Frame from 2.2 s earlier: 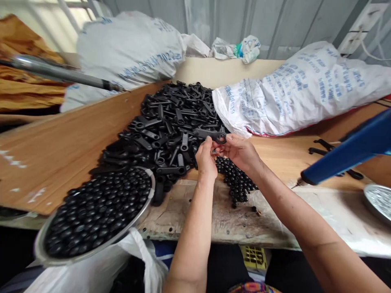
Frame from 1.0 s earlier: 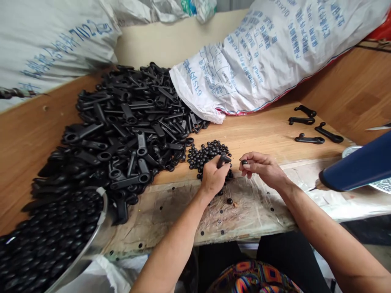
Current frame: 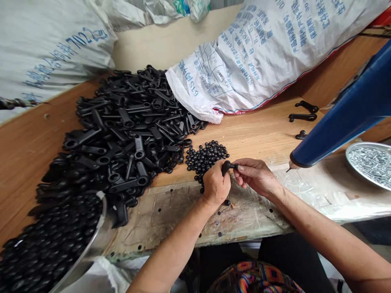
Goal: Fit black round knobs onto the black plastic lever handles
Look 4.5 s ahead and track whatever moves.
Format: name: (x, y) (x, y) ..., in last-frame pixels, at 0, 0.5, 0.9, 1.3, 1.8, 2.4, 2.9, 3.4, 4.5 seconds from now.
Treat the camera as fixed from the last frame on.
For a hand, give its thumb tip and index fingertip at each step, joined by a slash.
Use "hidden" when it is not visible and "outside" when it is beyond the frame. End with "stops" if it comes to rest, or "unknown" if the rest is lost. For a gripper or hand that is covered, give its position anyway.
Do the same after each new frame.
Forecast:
black plastic lever handle: (225, 168) (228, 170) (228, 169) (231, 168) (244, 180) (235, 179) (315, 138) stops
black round knob: (236, 167) (238, 167) (240, 168) (241, 170) (247, 184) hidden hidden hidden hidden
black round knob: hidden hidden hidden hidden hidden hidden hidden (232, 202) (277, 216)
left hand: (226, 168)/(230, 167) (227, 169)/(228, 163) (230, 170)/(232, 167) (228, 173)/(230, 170) (236, 185)/(237, 184) (235, 191)/(238, 179) (168, 148)/(166, 142) (190, 156)/(195, 154) (199, 168)/(200, 157)
right hand: (239, 169)/(233, 166) (240, 168)/(236, 166) (241, 172)/(238, 169) (239, 175)/(235, 171) (244, 157)/(234, 142) (242, 194)/(237, 190) (263, 163)/(265, 159) (232, 206)/(234, 204) (283, 225)/(273, 212)

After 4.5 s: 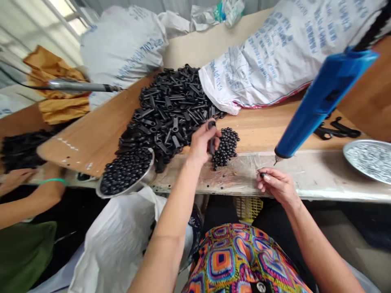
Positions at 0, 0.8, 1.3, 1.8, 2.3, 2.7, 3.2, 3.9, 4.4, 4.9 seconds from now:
black plastic lever handle: (211, 138) (240, 193) (234, 208) (237, 219) (240, 211) (243, 213) (250, 196) (282, 193) (311, 190) hidden
black round knob: (262, 175) (258, 213) (257, 216) (258, 222) (252, 210) (253, 212) (257, 196) hidden hidden hidden
left hand: (214, 129)/(216, 126) (242, 196)/(240, 176) (238, 213)/(232, 205) (239, 227)/(243, 214) (243, 217)/(247, 211) (243, 216)/(247, 210) (244, 197)/(248, 191) (240, 185)/(237, 185) (239, 186)/(237, 173) (207, 163)/(209, 159)
right hand: (265, 179)/(260, 174) (262, 217)/(256, 214) (259, 216)/(254, 214) (260, 223)/(256, 220) (254, 211)/(248, 208) (256, 211)/(250, 210) (258, 194)/(251, 192) (240, 179)/(235, 170) (332, 190)/(325, 187) (340, 154)/(343, 151)

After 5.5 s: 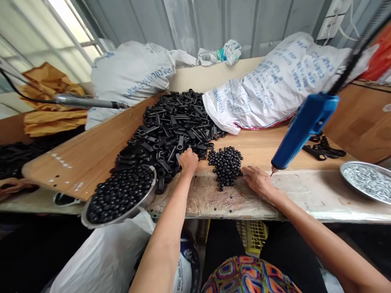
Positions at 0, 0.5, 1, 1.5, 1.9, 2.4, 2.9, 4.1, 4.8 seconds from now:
black plastic lever handle: hidden (194, 182) (213, 188) (214, 190) (210, 199) (240, 210) (257, 245) (260, 224) (262, 221)
black round knob: hidden hidden (241, 198) (251, 205) (262, 212) (272, 228) (268, 235) (271, 226) (271, 221)
left hand: (193, 154)/(192, 152) (194, 182)/(196, 174) (221, 188)/(216, 178) (214, 196)/(214, 192) (215, 196)/(213, 193) (242, 215)/(235, 202) (255, 250)/(256, 235) (256, 234)/(256, 213) (255, 226)/(257, 206)
right hand: (247, 178)/(243, 172) (245, 178)/(246, 178) (245, 192)/(242, 188) (243, 206)/(245, 207) (266, 214)/(257, 209) (277, 225)/(268, 223) (270, 237)/(265, 233) (273, 223)/(267, 224) (272, 215)/(271, 222)

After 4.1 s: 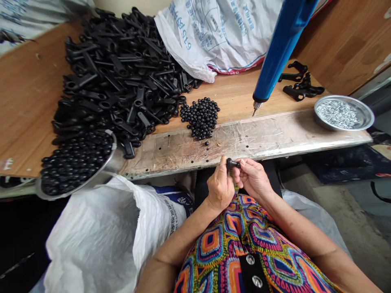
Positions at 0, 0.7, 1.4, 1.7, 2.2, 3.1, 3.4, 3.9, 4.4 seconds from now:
left hand: (226, 174)/(225, 156) (225, 168)/(227, 150) (219, 157)/(220, 157) (225, 162)/(229, 160) (179, 140)/(172, 133) (143, 139)/(140, 133) (146, 140)/(147, 134) (150, 145)/(149, 139) (171, 141)/(169, 132)
right hand: (241, 162)/(236, 164) (240, 155)/(240, 162) (208, 136)/(203, 127) (232, 164)/(224, 157) unknown

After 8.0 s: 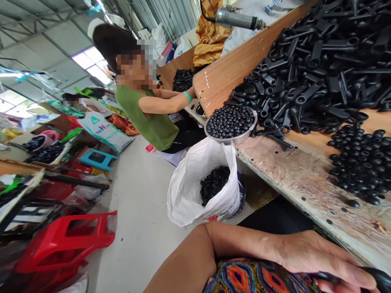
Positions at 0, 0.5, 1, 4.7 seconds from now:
black plastic lever handle: (348, 278) (354, 282) (354, 288) hidden

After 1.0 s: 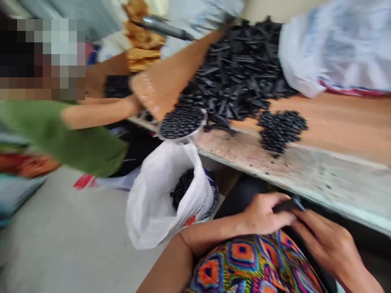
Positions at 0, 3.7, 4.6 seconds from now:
black plastic lever handle: (287, 205) hidden (302, 164)
black round knob: (301, 208) hidden (311, 169)

